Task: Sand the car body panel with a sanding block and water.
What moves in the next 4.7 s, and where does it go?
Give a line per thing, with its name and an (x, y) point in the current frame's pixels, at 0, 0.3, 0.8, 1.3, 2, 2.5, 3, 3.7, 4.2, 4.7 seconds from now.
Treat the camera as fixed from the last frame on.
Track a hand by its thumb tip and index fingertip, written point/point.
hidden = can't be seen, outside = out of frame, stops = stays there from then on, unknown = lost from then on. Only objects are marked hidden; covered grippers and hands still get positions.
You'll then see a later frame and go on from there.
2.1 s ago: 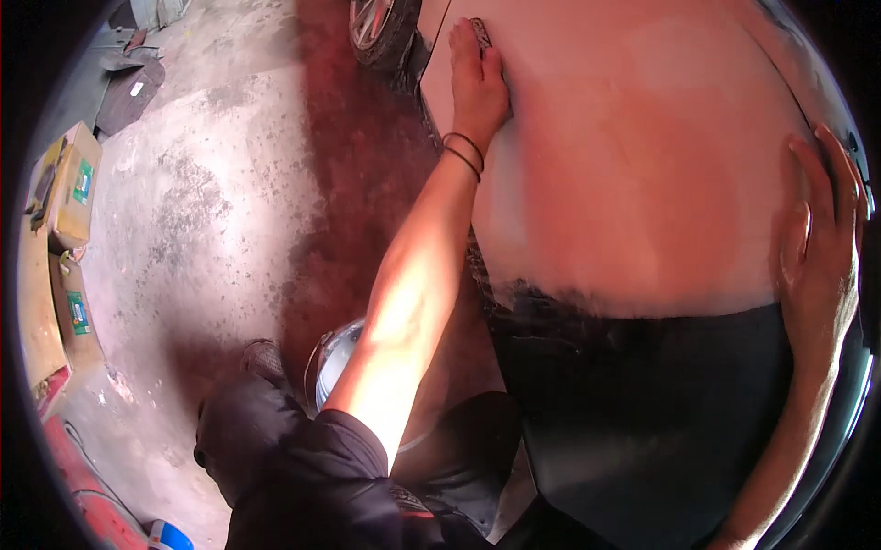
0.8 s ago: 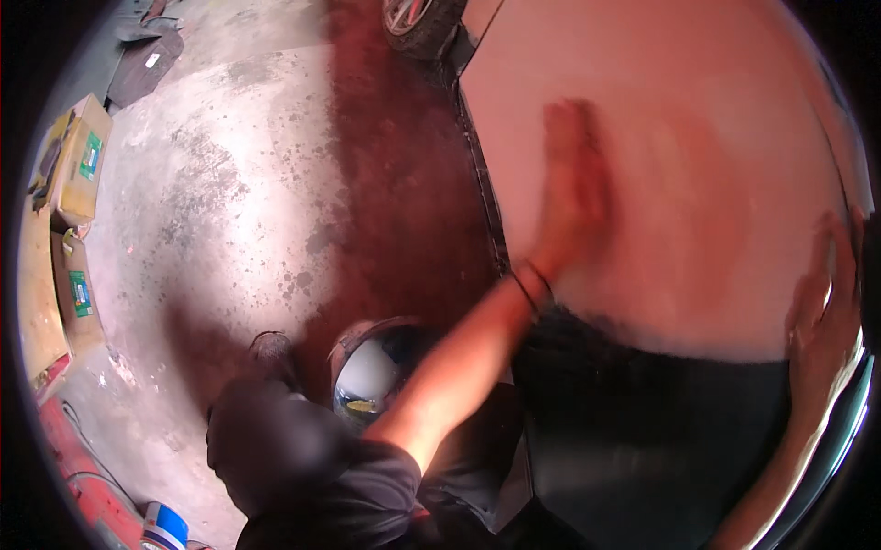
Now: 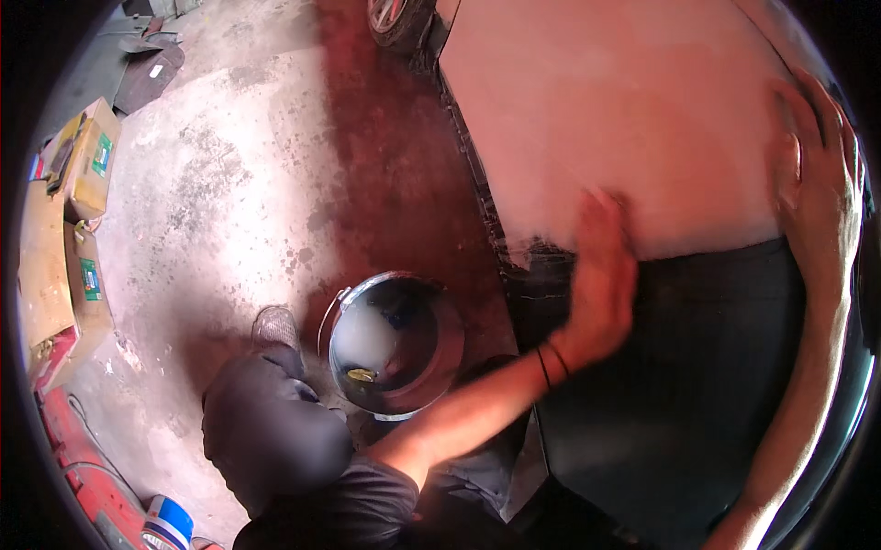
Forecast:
sanding block wrapped in sandpaper: (617, 247) (496, 129) (499, 97) (503, 66) (605, 169) (603, 46) (523, 30) (547, 73) (521, 79) (521, 104)
left hand: (614, 244)/(608, 194) (497, 123)/(481, 97) (522, 126)/(497, 95) (506, 56)/(493, 41) (579, 147)/(576, 105) (596, 58)/outside (532, 36)/(516, 2) (533, 70)/(510, 31) (516, 77)/(492, 46) (506, 108)/(488, 79)
right hand: (805, 138)/(791, 86) (790, 119)/(773, 66) (788, 119)/(776, 73) (805, 127)/(792, 80) (798, 132)/(783, 80) (804, 135)/(786, 80) (799, 135)/(782, 79) (782, 130)/(783, 87) (781, 132)/(781, 101) (779, 122)/(778, 85)

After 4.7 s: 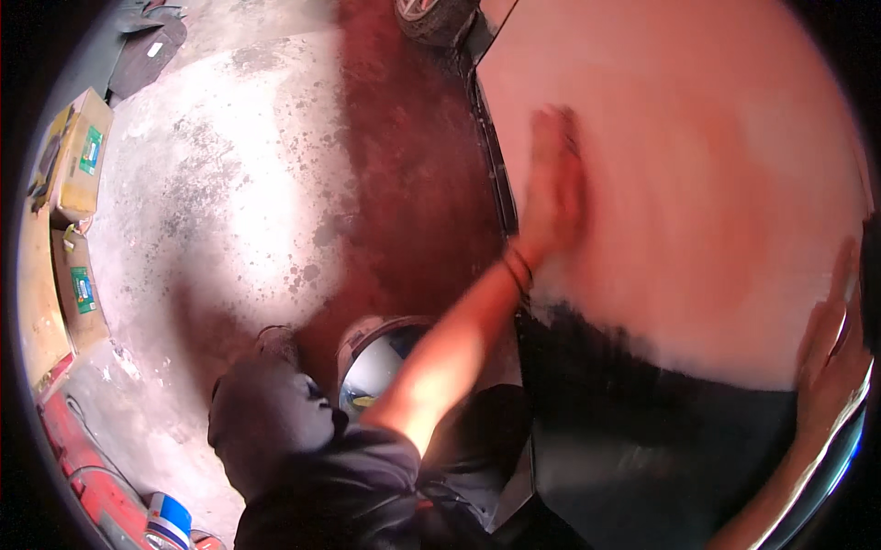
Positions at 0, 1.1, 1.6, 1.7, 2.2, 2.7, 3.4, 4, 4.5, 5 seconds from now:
sanding block wrapped in sandpaper: (571, 158) (489, 185) (515, 181) (520, 195) (370, 242) (329, 248) (365, 268) (122, 170) outside outside
left hand: (554, 161)/(538, 119) (520, 197)/(500, 158) (520, 177)/(499, 142) (520, 177)/(508, 146) (349, 225)/(358, 205) (315, 238)/(322, 225) (341, 245)/(358, 230) (94, 151)/(123, 129) outside outside
right hand: (831, 285)/(843, 241) (837, 270)/(848, 222) (839, 288)/(853, 244) (835, 286)/(852, 245) (406, 355)/(400, 360) (478, 336)/(470, 353) (626, 189)/(614, 117) (591, 230)/(583, 203) (518, 47)/(478, 89) outside/(382, 1)

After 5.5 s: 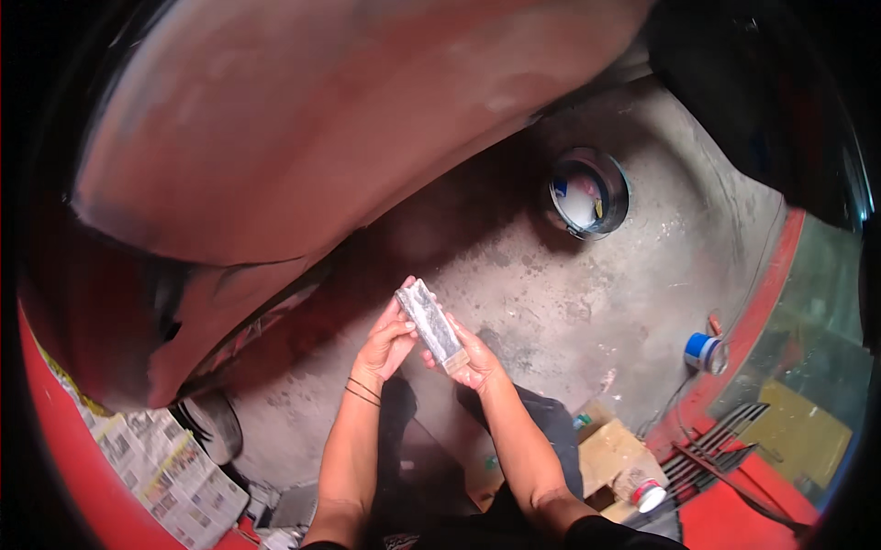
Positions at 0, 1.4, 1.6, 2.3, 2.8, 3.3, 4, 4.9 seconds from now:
sanding block wrapped in sandpaper: (432, 324) (556, 283) (533, 265) (439, 264) (413, 282) (388, 299) (449, 279) (433, 248)
metal water bucket: (588, 194) (486, 265) (475, 268) stops
left hand: (414, 323)/(411, 282) (501, 308)/(496, 301) (492, 279)/(496, 277) (441, 248)/(447, 245) (427, 250)/(439, 246) (386, 270)/(391, 270) (451, 292)/(441, 268) (435, 236)/(437, 215)
right hand: (455, 313)/(426, 314) (577, 287)/(563, 270) (552, 265)/(547, 254) (473, 235)/(464, 231) (464, 137)/(503, 112) (466, 145)/(493, 134) (461, 279)/(465, 271) (482, 233)/(480, 226)

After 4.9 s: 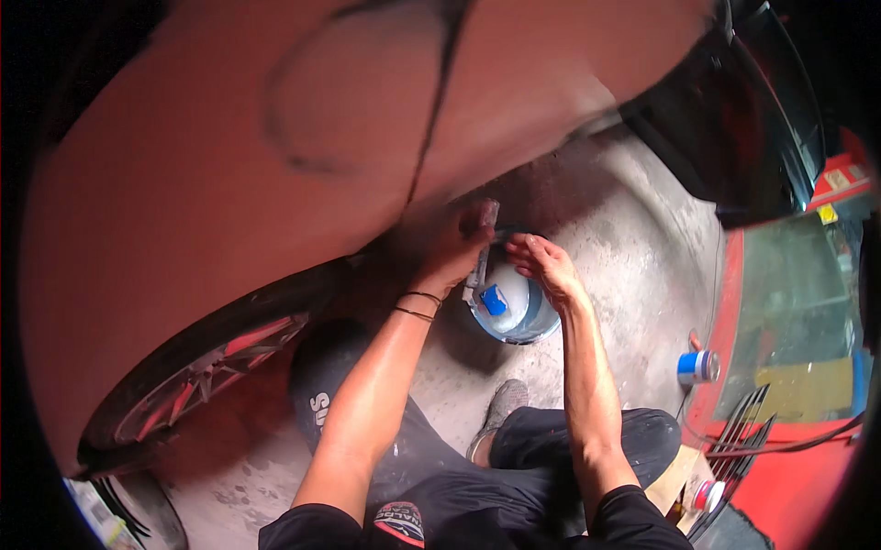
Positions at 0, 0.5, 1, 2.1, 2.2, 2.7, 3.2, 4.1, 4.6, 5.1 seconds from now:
sanding block wrapped in sandpaper: (482, 252) (493, 260) (487, 259) (499, 240) (494, 244) (501, 242) (518, 228) (508, 238) (483, 269) (502, 256)
left hand: (490, 232)/(484, 215) (509, 238)/(498, 224) (497, 241)/(486, 229) (507, 234)/(493, 220) (505, 234)/(492, 221) (510, 238)/(495, 218) (510, 241)/(494, 221) (517, 253)/(513, 240) (491, 251)/(477, 230) (504, 238)/(500, 229)
right hand: (532, 236)/(518, 238) (540, 258)/(535, 264) (516, 280)/(519, 286) (549, 445)/(560, 436) (528, 425)/(540, 421) (421, 484)/(406, 473) (578, 414)/(557, 500) (448, 483)/outside (492, 371)/(467, 383) (514, 254)/(525, 244)

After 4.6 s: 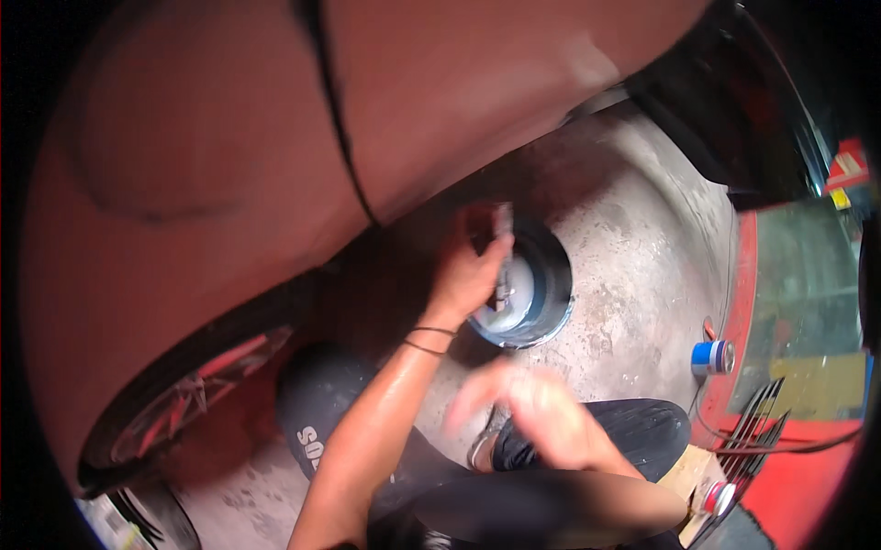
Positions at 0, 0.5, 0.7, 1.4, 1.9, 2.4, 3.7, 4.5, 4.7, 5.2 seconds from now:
sanding block wrapped in sandpaper: (502, 254) (524, 239) (602, 224) (618, 147) (669, 84) (649, 104) (593, 108) (536, 118) (576, 140) (557, 146)
left hand: (512, 234)/(496, 209) (527, 219)/(521, 209) (525, 274)/(517, 280) (681, 113)/(673, 104) outside/(726, 10) outside/(730, 14) outside/(725, 1) outside/(725, 3) outside/(729, 12) outside/(730, 11)
right hand: (515, 387)/(483, 396) (538, 237)/(550, 226) (606, 220)/(601, 212) (624, 153)/(626, 158) (661, 85)/(669, 86) (633, 99)/(636, 104) (594, 108)/(613, 108) (545, 134)/(572, 131) (566, 133)/(570, 133) (551, 143)/(561, 148)

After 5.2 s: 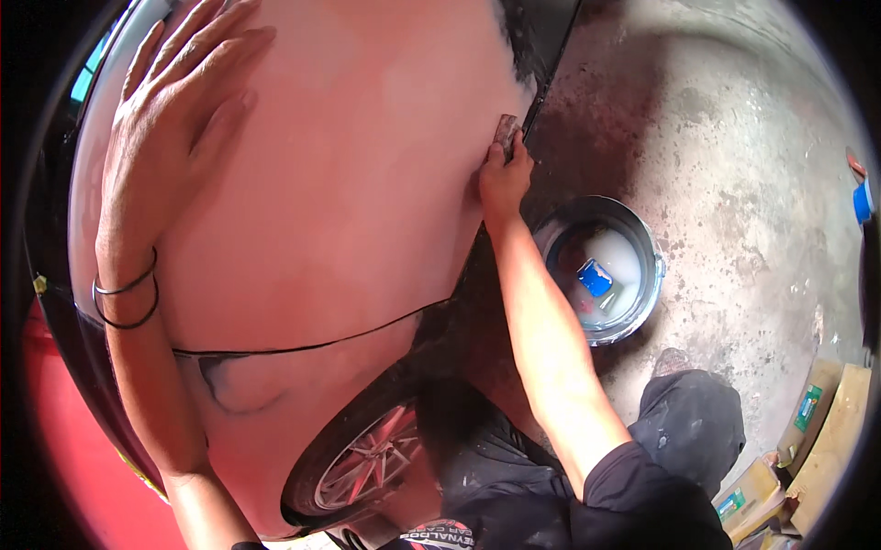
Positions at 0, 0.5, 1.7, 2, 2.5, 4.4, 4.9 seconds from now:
sanding block wrapped in sandpaper: (502, 146) (470, 206) (436, 294) (440, 284) (473, 222) (301, 307) (377, 322)
right hand: (491, 153)/(512, 140) (462, 216)/(485, 195) (434, 285)/(454, 282) (435, 274)/(461, 267) (467, 218)/(478, 204) (333, 325)/(304, 330) (379, 332)/(360, 334)

